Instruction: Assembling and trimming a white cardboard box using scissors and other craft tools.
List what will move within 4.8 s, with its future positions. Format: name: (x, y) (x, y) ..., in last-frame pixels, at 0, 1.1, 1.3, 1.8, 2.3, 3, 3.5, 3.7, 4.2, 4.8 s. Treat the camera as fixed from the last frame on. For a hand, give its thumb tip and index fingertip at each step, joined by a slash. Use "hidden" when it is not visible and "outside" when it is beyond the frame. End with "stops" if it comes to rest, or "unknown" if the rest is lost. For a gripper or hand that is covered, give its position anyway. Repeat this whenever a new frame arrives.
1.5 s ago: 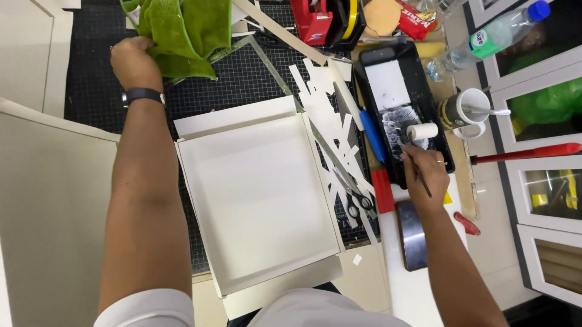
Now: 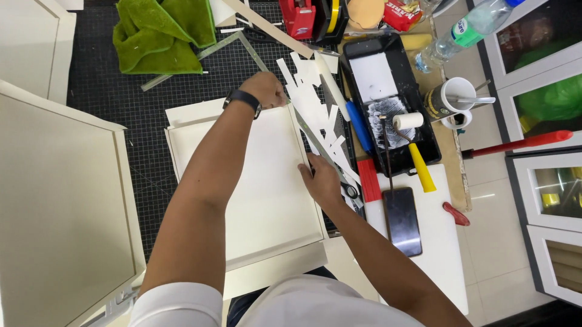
white cardboard box tray: (247, 186) (249, 192) (255, 176) (249, 174) (278, 184) (230, 177) (231, 179) (232, 182) stops
left hand: (281, 104)/(283, 103) (273, 116)/(269, 90) (246, 114)/(216, 97) (299, 121)/(283, 86) (342, 197)/(372, 153) (301, 244)/(297, 211) (308, 228)/(302, 213) (303, 232)/(301, 235) (305, 226)/(304, 231) (311, 235)/(306, 234)
right hand: (302, 166)/(307, 157) (305, 165)/(308, 158) (310, 167)/(313, 160) (312, 214)/(331, 188) (425, 205)/(434, 187) (298, 206)/(301, 185) (303, 204)/(302, 195) (303, 203)/(304, 194) (302, 202)/(304, 195) (374, 190)/(389, 180)

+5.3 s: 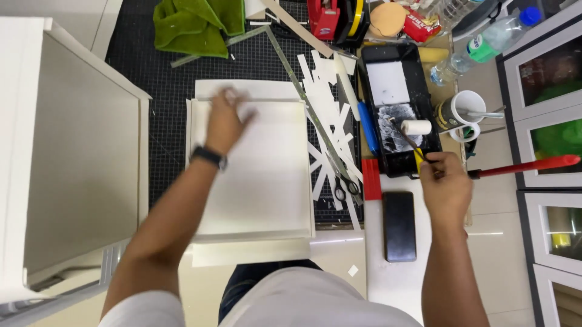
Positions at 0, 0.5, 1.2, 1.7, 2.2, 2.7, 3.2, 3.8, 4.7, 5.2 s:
green cloth: (197, 26) (204, 14) (194, 24) stops
thin dark paintbrush: (412, 145) (430, 135) (415, 123) (344, 127) (329, 122) (334, 122) (318, 149) (317, 149) (324, 145) (323, 141)
left hand: (254, 115)/(247, 100) (163, 36)/(167, 32) (272, 87)/(269, 64) (312, 112)/(302, 83) (310, 113)/(298, 80) (309, 112)/(299, 79) (294, 105)/(307, 88) (303, 104)/(302, 105) (304, 104)/(308, 97) (298, 100)/(301, 88)
right hand: (425, 166)/(429, 159) (429, 121)/(425, 127) (412, 109)/(407, 116) (337, 114)/(333, 114) (324, 111)/(319, 113) (328, 116)/(321, 113) (306, 148)/(311, 141) (305, 149)/(310, 141) (314, 147)/(316, 138) (312, 146)/(313, 137)

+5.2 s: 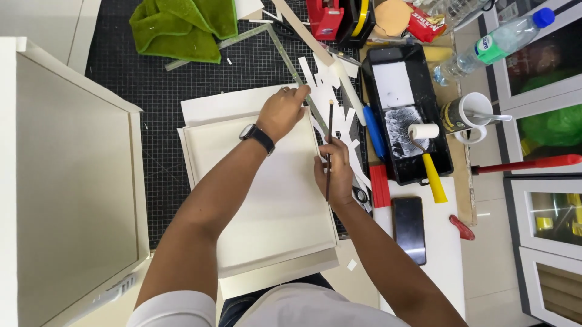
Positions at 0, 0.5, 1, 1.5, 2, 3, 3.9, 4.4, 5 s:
white cardboard box tray: (258, 189) (273, 189) (271, 189) (270, 189) (268, 189) (274, 188) stops
green cloth: (182, 29) (182, 29) (182, 29) (182, 29) (182, 29) (182, 29) (182, 29) (185, 18) (166, 9)
thin dark paintbrush: (329, 151) (344, 155) (268, 151) (243, 150) (261, 153) (265, 169) (270, 168) (411, 153) (405, 158)
left hand: (302, 108)/(304, 97) (312, 121)/(321, 90) (206, 141)/(180, 103) (204, 139)/(174, 104) (196, 127)/(175, 98) (205, 117)/(202, 121) (218, 116)/(204, 109) (197, 47)/(193, 34) (164, 14)/(162, 33)
right hand: (321, 158)/(322, 150) (328, 156)/(336, 150) (256, 154)/(250, 148) (227, 152)/(220, 152) (246, 165)/(239, 161) (249, 187)/(257, 181) (252, 190)/(259, 177) (407, 154)/(409, 140) (413, 164)/(409, 151)

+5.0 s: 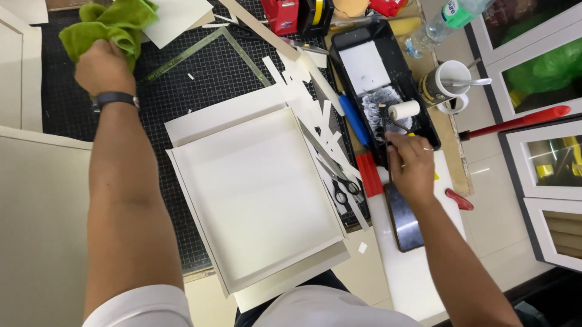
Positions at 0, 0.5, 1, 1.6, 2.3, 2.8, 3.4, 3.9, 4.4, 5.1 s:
white cardboard box tray: (256, 197) (249, 195) (235, 194) (236, 192) (231, 190) (228, 198) (231, 199) (229, 201) (227, 206) (225, 207)
green cloth: (109, 32) (144, 86) stops
red plastic scraper: (369, 174) (369, 174) (363, 165) (344, 166) (284, 115) (295, 174) (310, 184) (303, 214) (307, 247) (306, 257)
left hand: (108, 37)/(111, 57) (288, 152)/(273, 140) (302, 165)/(284, 146) (303, 164)/(283, 144) (298, 171)/(284, 155) (305, 211)/(292, 195) (311, 223)/(296, 209) (307, 227)/(297, 215) (303, 229)/(294, 213) (306, 242)/(296, 219)
right hand: (392, 148)/(385, 137) (321, 206)/(318, 184) (360, 182)/(365, 165) (351, 175)/(348, 157) (293, 125)/(282, 104) (305, 181)/(294, 161) (317, 194)/(310, 171) (314, 218)/(304, 200) (317, 252)/(305, 241) (318, 258)/(304, 249)

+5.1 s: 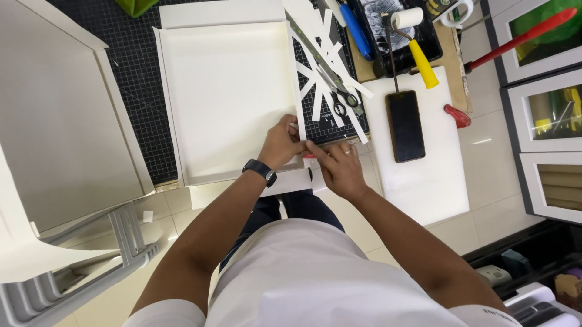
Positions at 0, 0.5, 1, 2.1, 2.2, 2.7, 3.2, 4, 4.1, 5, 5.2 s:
white cardboard box tray: (230, 102) (225, 101) (220, 96) (221, 96) (220, 96) (222, 97) (216, 95) (213, 93) (215, 94) (175, 8) (162, 12)
red plastic scraper: (310, 155) (356, 79) (340, 56) stops
flat cream file: (335, 11) (335, 11) outside outside outside outside outside (319, 135) (325, 136) (386, 69) (386, 69)
left hand: (310, 143)/(299, 124) (310, 130)/(296, 109) (300, 89)/(281, 77) (278, 56)/(269, 53) (277, 56)/(269, 53) (276, 58)/(269, 54) (283, 60)/(270, 59) (305, 109)/(286, 92) (305, 109)/(287, 92) (226, 11)/(202, 6) (232, 13)/(211, 13)
right hand: (321, 158)/(308, 144) (359, 93)/(363, 64) (328, 22)/(325, 2) (268, 17)/(267, 16) (270, 8)/(270, 8) (265, 20)/(263, 5) (299, 36)/(301, 22) (325, 162)/(327, 144) (322, 164)/(325, 145) (349, 107)/(354, 92) (341, 104)/(350, 95)

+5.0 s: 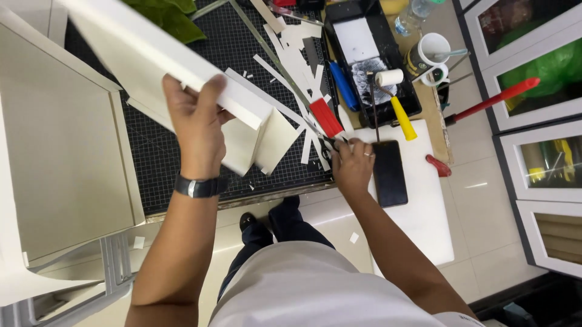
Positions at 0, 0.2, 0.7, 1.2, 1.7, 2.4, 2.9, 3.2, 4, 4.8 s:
white cardboard box tray: (177, 77) (164, 83) (221, 76) (248, 105) (253, 121) (250, 129) (251, 134) (249, 133) (240, 106) (236, 125)
black-handled scissors: (327, 145) (324, 138) (340, 140) (399, 132) (369, 159) (369, 167) (369, 172) (372, 173) (426, 71) (351, 107)
left hand: (219, 80)/(200, 75) (222, 85)/(206, 82) (299, 73)/(294, 68) (333, 97)/(331, 91) (347, 108)/(343, 100) (345, 118)/(342, 109) (346, 123)/(344, 112) (344, 124)/(341, 112) (351, 105)/(342, 94) (191, 163)/(180, 125)
right hand: (336, 153)/(341, 140) (329, 150)/(337, 142) (344, 152)/(350, 143) (371, 146)/(377, 148) (356, 176)/(350, 186) (357, 182)/(352, 195) (359, 186)/(355, 205) (360, 187)/(355, 202) (397, 99)/(381, 88) (329, 120)/(348, 89)

